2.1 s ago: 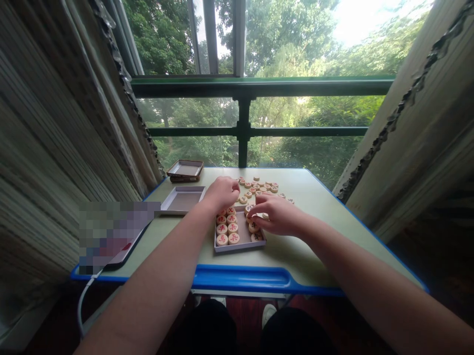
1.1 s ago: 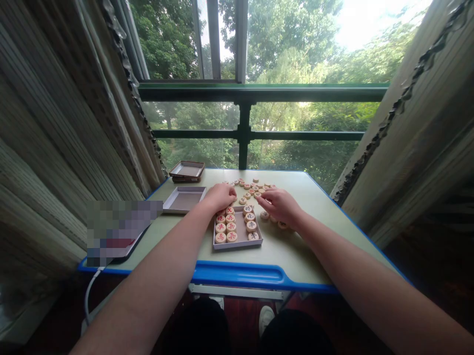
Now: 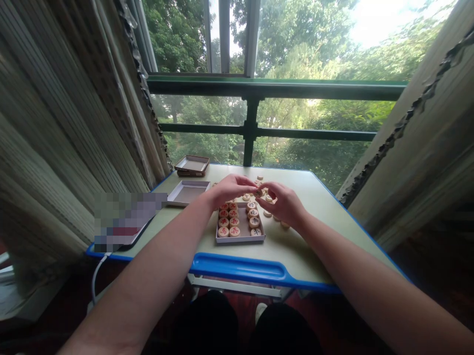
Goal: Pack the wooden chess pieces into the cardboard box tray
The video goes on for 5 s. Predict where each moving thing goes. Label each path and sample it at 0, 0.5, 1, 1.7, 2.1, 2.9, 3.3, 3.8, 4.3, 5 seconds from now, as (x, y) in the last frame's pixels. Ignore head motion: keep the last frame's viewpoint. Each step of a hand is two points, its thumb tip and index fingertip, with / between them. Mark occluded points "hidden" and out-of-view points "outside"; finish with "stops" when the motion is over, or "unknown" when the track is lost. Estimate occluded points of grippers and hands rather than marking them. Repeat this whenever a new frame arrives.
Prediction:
round wooden chess piece with dark character: (258, 191) (255, 228) stops
left hand: (259, 190)/(260, 189) (253, 189)/(252, 192) (256, 190)/(254, 194) (256, 191)/(255, 195) (256, 192)/(255, 194) (240, 191)/(243, 190) (232, 199)/(242, 194) (231, 197)/(241, 194) (236, 194)/(238, 194) (236, 198)/(241, 195)
right hand: (258, 198)/(258, 190) (259, 235)/(257, 225) (261, 238)/(259, 225) (257, 222)/(248, 225) (247, 240)/(250, 238) (262, 198)/(258, 198) (268, 209)/(264, 205) (265, 208)/(259, 201) stops

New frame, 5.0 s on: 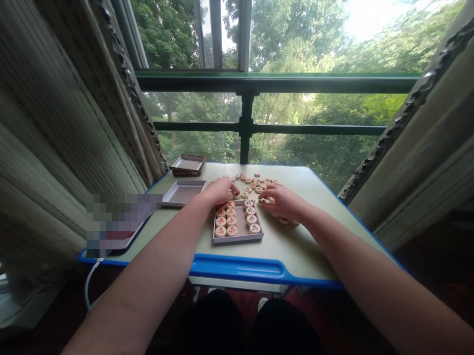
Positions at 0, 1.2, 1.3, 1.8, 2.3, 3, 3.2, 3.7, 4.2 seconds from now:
left hand: (233, 197)/(238, 194) (223, 194)/(232, 186) (225, 194)/(235, 187) (235, 197)/(243, 194) (235, 197)/(249, 198) (235, 197)/(248, 197) (234, 197)/(247, 196) (238, 195)/(246, 193) (228, 191)/(234, 188)
right hand: (260, 203)/(258, 201) (277, 192)/(271, 189) (279, 192)/(270, 188) (277, 194)/(272, 193) (254, 201)/(250, 200) (255, 200)/(255, 198) (257, 194)/(259, 199) (270, 193)/(264, 194) (268, 198)/(266, 198)

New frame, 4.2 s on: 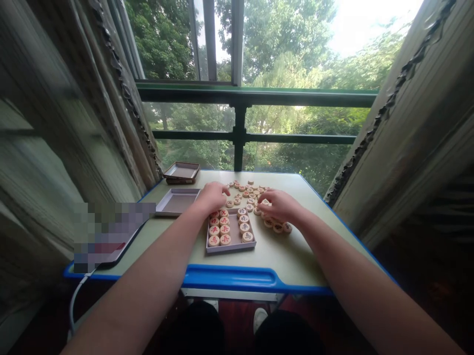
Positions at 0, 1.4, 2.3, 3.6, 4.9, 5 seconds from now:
right hand: (261, 204)/(259, 204) (270, 217)/(271, 211) (281, 202)/(276, 198) (260, 198)/(256, 197) (259, 203)/(256, 202) (260, 203)/(256, 202)

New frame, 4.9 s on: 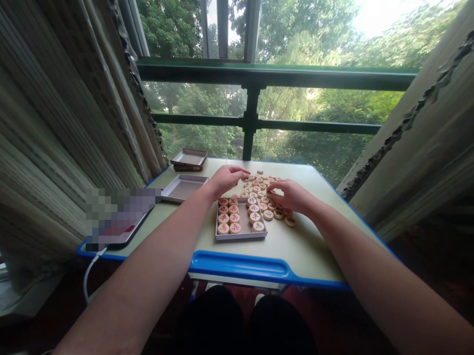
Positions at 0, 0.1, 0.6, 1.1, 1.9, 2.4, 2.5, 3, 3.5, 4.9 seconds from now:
round wooden chess piece: (246, 177) (244, 181) (255, 187) (259, 189) (259, 190) (260, 192) (259, 189) (259, 188) (259, 189) (240, 203)
left hand: (246, 177)/(249, 176) (246, 179)/(249, 178) (257, 188)/(257, 186) (258, 186)/(259, 184) (258, 192)/(259, 190) (257, 193)/(257, 190) (257, 193)/(257, 190) (255, 189)/(256, 189) (254, 189)/(256, 189) (240, 175)/(243, 180)
right hand: (270, 195)/(266, 194) (270, 195)/(266, 194) (261, 195)/(259, 188) (260, 194)/(262, 189) (259, 195)/(262, 189) (259, 196)/(259, 188) (258, 194)/(259, 188) (259, 195)/(260, 187) (259, 196)/(258, 187) (243, 203)/(240, 199)

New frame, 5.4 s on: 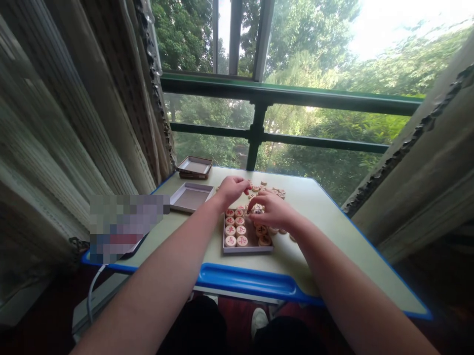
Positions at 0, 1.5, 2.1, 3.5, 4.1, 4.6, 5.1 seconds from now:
left hand: (250, 183)/(251, 189) (253, 181)/(252, 188) (252, 179)/(252, 187) (239, 212)/(243, 212) (243, 208)/(246, 207) (251, 196)/(246, 198) (248, 191)/(243, 194)
right hand: (250, 215)/(248, 210) (250, 220)/(247, 218) (250, 217)/(249, 213) (267, 200)/(268, 199) (269, 202)/(270, 201) (267, 216)/(274, 219) (265, 237)/(275, 235)

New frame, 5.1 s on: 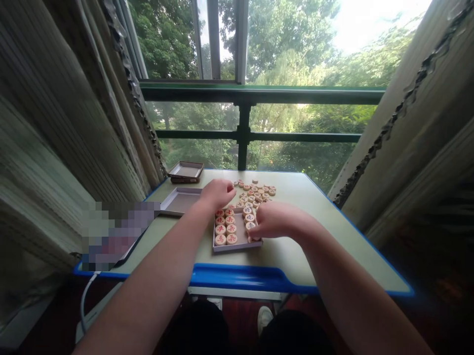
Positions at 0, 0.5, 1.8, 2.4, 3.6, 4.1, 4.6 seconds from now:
left hand: (236, 190)/(233, 194) (235, 191)/(232, 193) (243, 216)/(239, 214) (244, 228)/(242, 221) (247, 222)/(244, 218) (244, 189)/(240, 197) (252, 204)/(246, 208)
right hand: (252, 233)/(262, 231) (253, 231)/(262, 232) (259, 231)/(267, 235) (256, 231)/(267, 234) (272, 177)/(271, 191) (273, 179)/(272, 192) (269, 187)/(267, 191)

